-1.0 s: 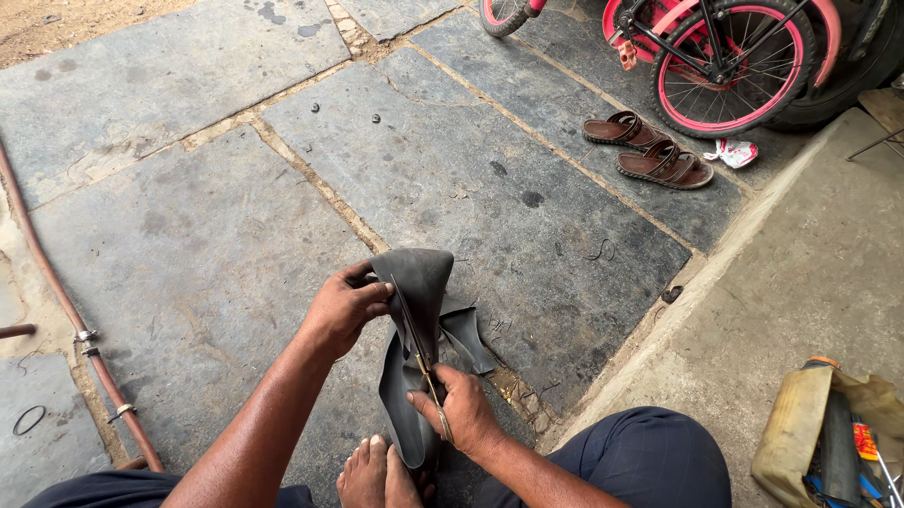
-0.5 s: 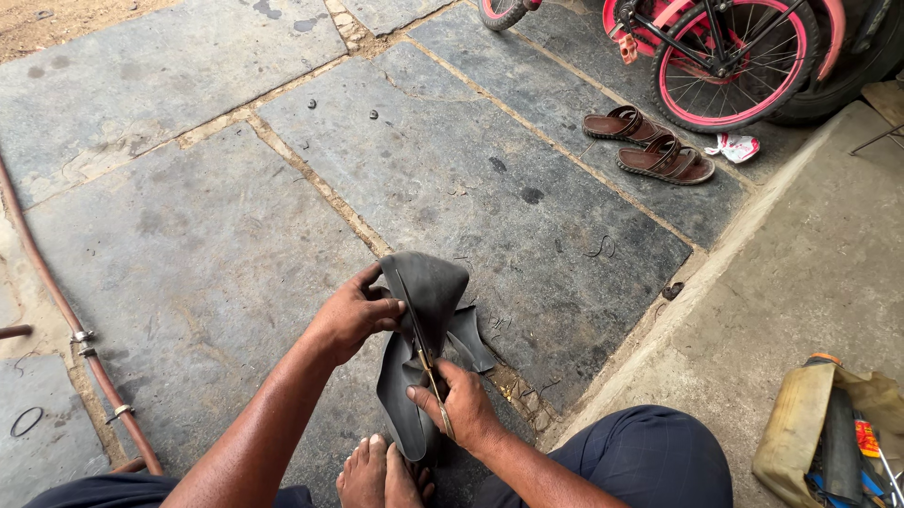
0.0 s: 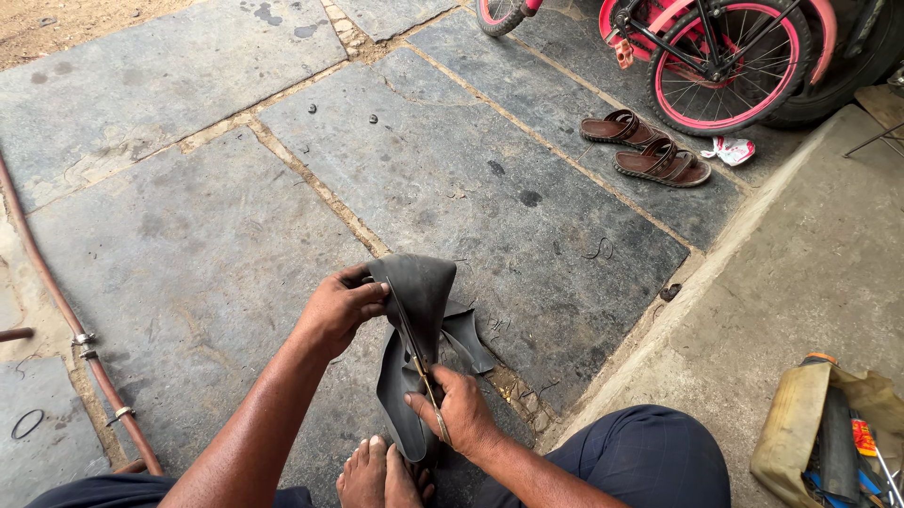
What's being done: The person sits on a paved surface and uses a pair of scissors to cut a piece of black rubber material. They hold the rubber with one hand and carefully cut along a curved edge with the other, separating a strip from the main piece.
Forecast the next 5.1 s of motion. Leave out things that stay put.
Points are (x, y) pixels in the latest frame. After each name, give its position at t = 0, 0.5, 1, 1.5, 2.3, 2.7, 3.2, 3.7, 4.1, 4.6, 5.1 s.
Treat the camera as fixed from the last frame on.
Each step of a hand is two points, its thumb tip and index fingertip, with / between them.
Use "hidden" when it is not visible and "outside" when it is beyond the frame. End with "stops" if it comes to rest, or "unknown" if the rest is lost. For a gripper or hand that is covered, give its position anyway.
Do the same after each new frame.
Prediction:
left hand: (386, 286)/(392, 271) (394, 299)/(388, 262) (383, 286)/(386, 266) (396, 303)/(385, 261) (381, 287)/(379, 262) (395, 304)/(386, 264) (385, 288)/(388, 268) (396, 305)/(385, 264) (395, 302)/(387, 264) (384, 290)/(374, 257) (397, 303)/(383, 265)

